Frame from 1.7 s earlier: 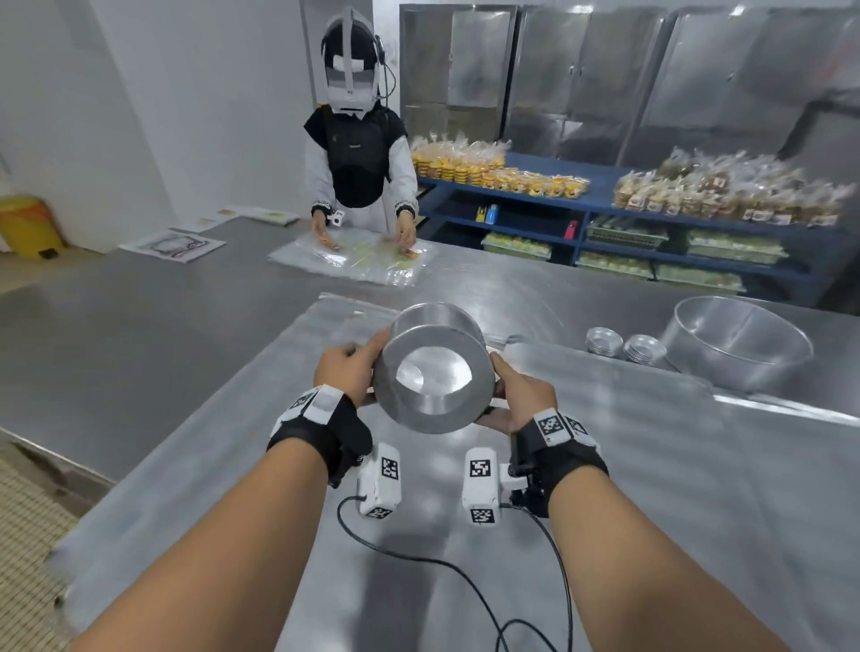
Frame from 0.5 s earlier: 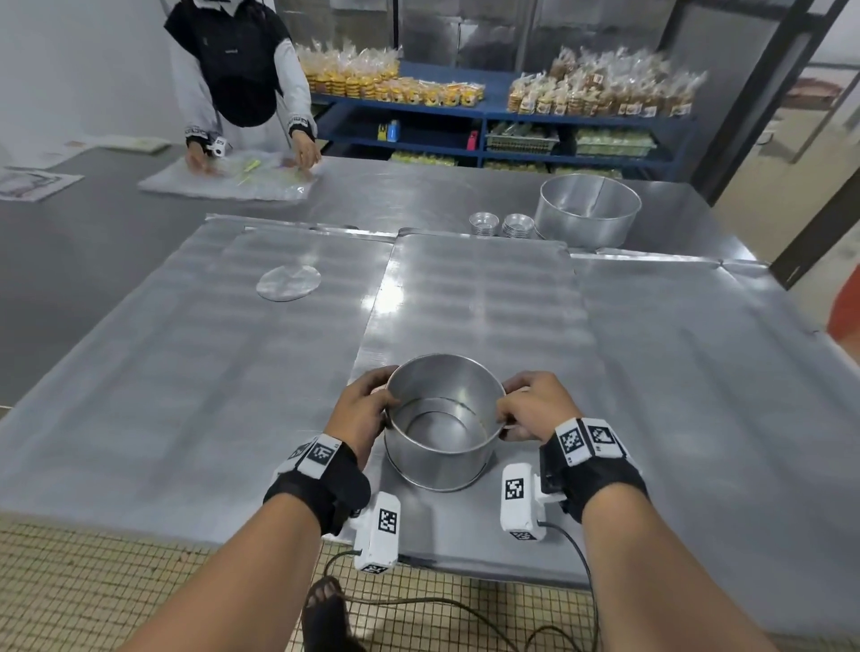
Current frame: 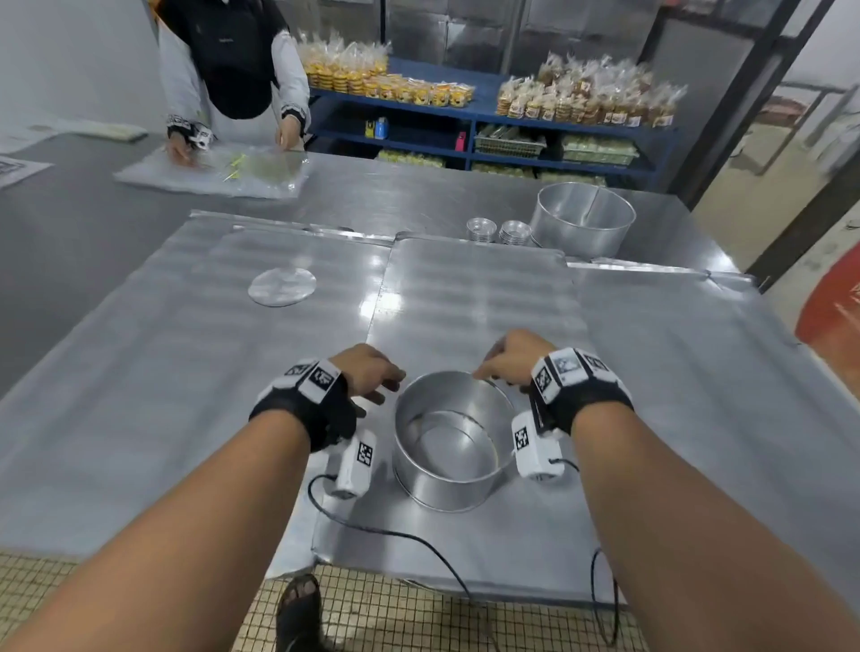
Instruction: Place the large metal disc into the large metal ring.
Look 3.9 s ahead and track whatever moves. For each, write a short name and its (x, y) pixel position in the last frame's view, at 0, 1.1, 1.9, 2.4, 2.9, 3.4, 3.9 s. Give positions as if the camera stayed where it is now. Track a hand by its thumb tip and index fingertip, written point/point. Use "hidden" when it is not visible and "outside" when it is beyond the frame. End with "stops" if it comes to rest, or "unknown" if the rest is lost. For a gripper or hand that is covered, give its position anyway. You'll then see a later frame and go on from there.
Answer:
flat metal disc: (282, 286) (282, 284) (296, 264) (279, 280) (276, 303) (279, 303) (283, 287)
left hand: (404, 375)/(404, 380) (279, 301)/(259, 278) (281, 262)/(265, 246) (280, 290)/(275, 285) (256, 312)/(235, 308) (280, 318)/(245, 307) (276, 309)/(239, 283)
right hand: (470, 375)/(484, 376) (280, 293)/(309, 282) (325, 262)/(334, 253) (361, 285)/(367, 277) (309, 300)/(327, 300) (271, 316)/(304, 305) (277, 308)/(315, 287)

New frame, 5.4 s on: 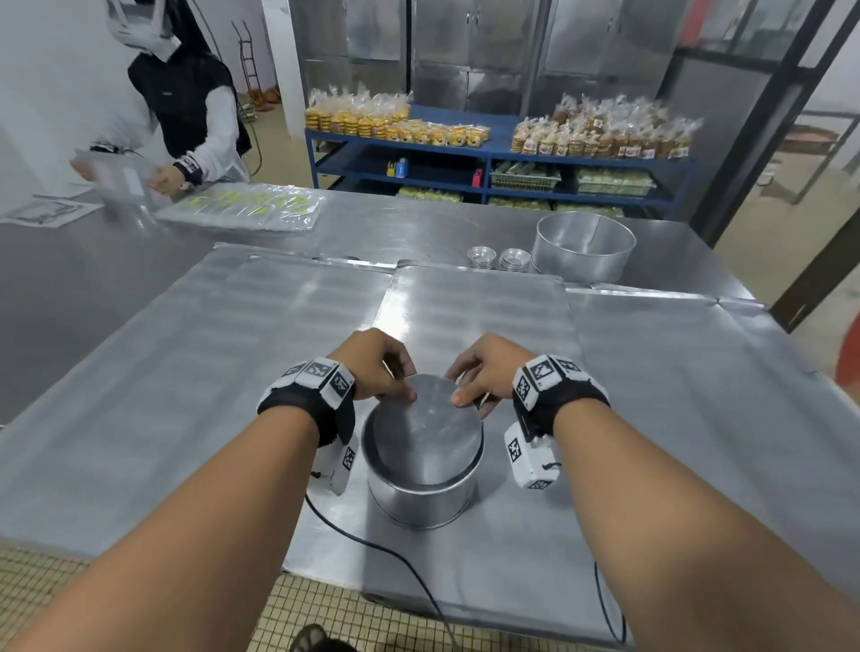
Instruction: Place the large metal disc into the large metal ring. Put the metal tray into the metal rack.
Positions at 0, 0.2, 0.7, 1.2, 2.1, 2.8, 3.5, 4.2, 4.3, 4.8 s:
metal ring (round cake pan): (423, 470) (423, 470) (423, 470) (456, 419) (669, 304) (675, 249) (666, 260) stops
flat metal disc: (425, 430) (421, 449) (419, 457) (450, 420) (682, 300) (683, 251) hidden hidden hidden hidden
left hand: (413, 398)/(411, 382) (408, 431)/(407, 411) (405, 398)/(407, 386) (423, 369)/(430, 365) (641, 316)/(634, 302) (655, 265)/(658, 255) (655, 252)/(647, 251) (620, 270)/(613, 271) (605, 284)/(598, 284) (464, 403)/(455, 397)
right hand: (458, 405)/(448, 386) (452, 435)/(438, 419) (460, 433)/(458, 398) (491, 403)/(501, 387) (713, 333)/(714, 311) (692, 275)/(702, 264) (687, 252)/(691, 267) (654, 274)/(660, 278) (646, 283)/(648, 284) (591, 415)/(595, 413)

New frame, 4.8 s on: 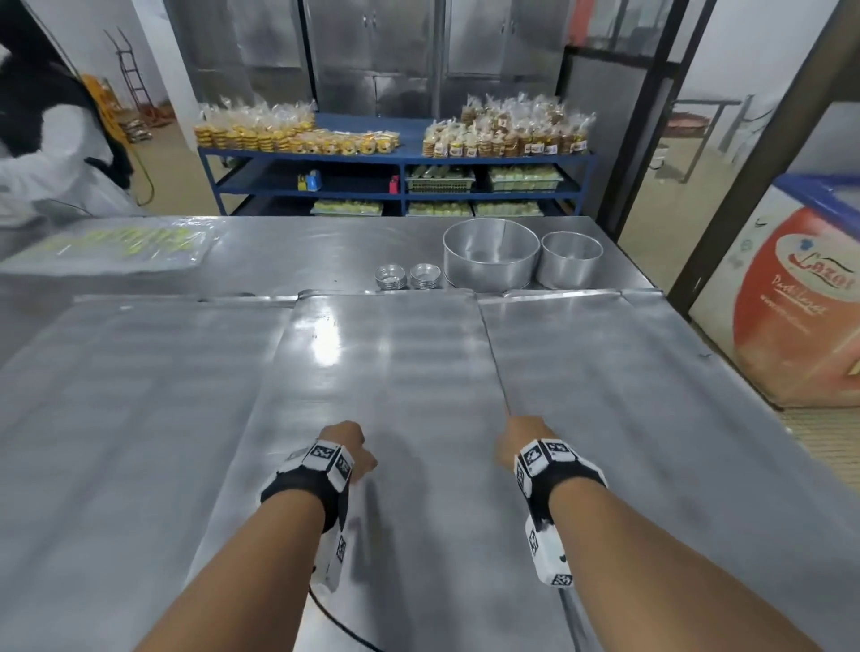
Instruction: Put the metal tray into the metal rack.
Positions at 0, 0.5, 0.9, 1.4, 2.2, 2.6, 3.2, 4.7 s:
large flat metal tray: (387, 423) (376, 458) (376, 460) (431, 485) (655, 532) (699, 490) (685, 455) (658, 601)
left hand: (370, 457)/(361, 450) (288, 560)/(199, 535) (273, 557)/(222, 564) (315, 587)/(271, 595) (572, 635)/(520, 649) (626, 591)/(583, 609) (612, 542)/(545, 552) outside
right hand: (506, 446)/(511, 440) (481, 529)/(535, 516) unknown

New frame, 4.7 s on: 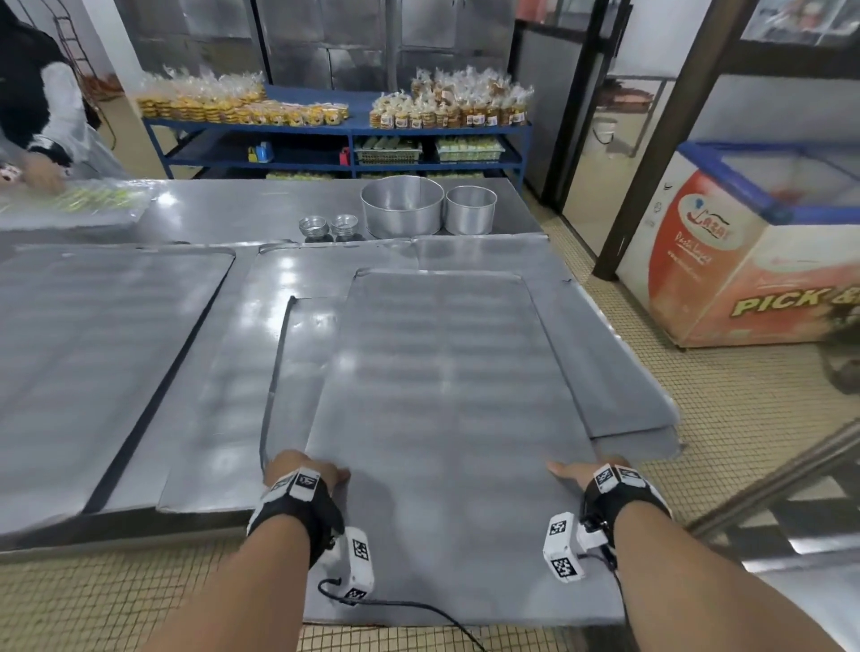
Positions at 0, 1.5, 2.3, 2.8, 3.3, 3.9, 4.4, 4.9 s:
large flat metal tray: (450, 410) (455, 483) (415, 492) (384, 614) outside outside outside outside
left hand: (348, 477)/(314, 481) (322, 474)/(309, 485) (327, 427)/(301, 428) (310, 482)/(283, 478) (272, 585)/(280, 537) outside/(382, 590) (502, 624)/(485, 588) (594, 609)/(563, 572)
right hand: (554, 469)/(600, 478) (545, 497)/(584, 507) (514, 555)/(552, 597) outside outside outside unknown

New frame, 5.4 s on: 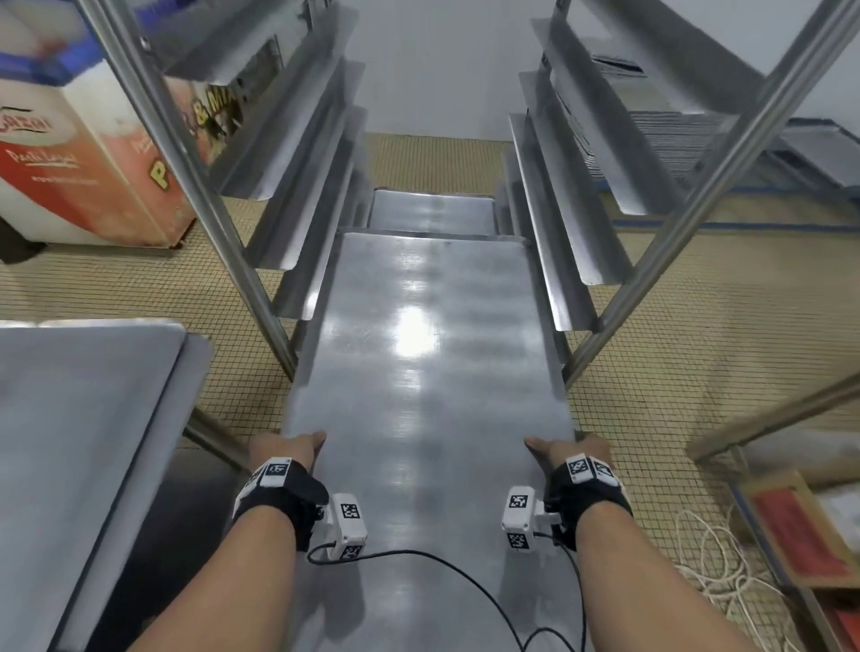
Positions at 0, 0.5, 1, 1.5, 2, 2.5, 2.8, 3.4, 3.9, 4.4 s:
large flat metal tray: (430, 410) (436, 337) (432, 339) (422, 365) (420, 384) (435, 308) (444, 269) (447, 226) (435, 227) (415, 264)
left hand: (322, 436)/(282, 448) (335, 367)/(310, 380) (337, 368)/(308, 375) (386, 470)/(348, 413) (355, 540)/(380, 463) (364, 469)/(388, 401) (376, 429)/(392, 362) (374, 367)/(394, 312) (385, 369)/(387, 323) (281, 475)/(271, 452)
right hand: (524, 443)/(557, 444) (526, 379)/(563, 385) (522, 372)/(546, 388) (480, 471)/(507, 424) (508, 548)/(487, 475) (501, 475)/(487, 410) (499, 425)/(485, 368) (486, 370)/(478, 320) (486, 363)/(481, 318) (397, 424)/(395, 413)

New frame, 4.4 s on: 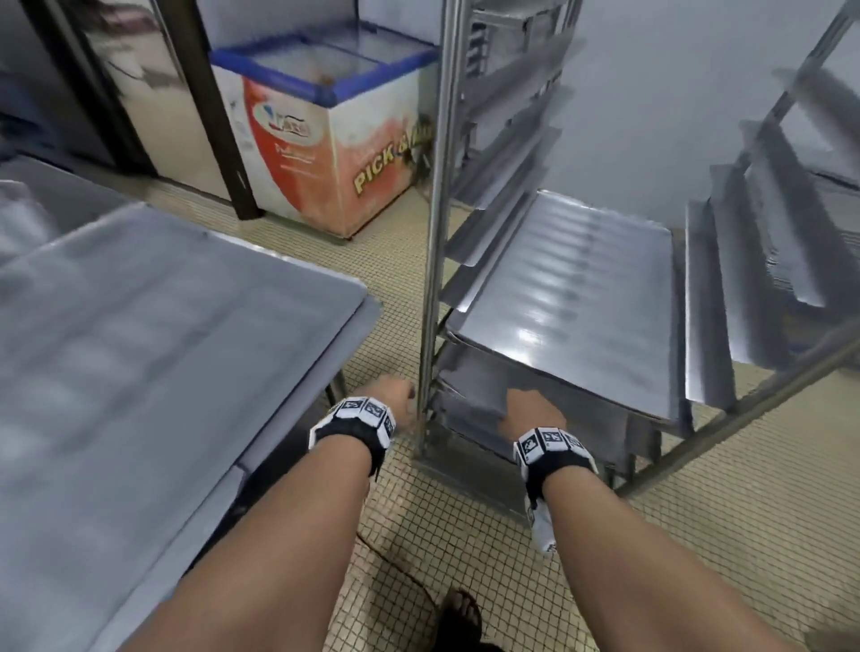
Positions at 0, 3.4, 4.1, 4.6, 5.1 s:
second flat metal tray: (161, 403) (121, 629) (157, 568) (127, 584) outside
left hand: (417, 414)/(412, 397) outside outside outside outside
right hand: (516, 417)/(514, 409) (292, 582)/(310, 551) (335, 498)/(355, 495) (337, 548)/(350, 545) (307, 566)/(316, 570)

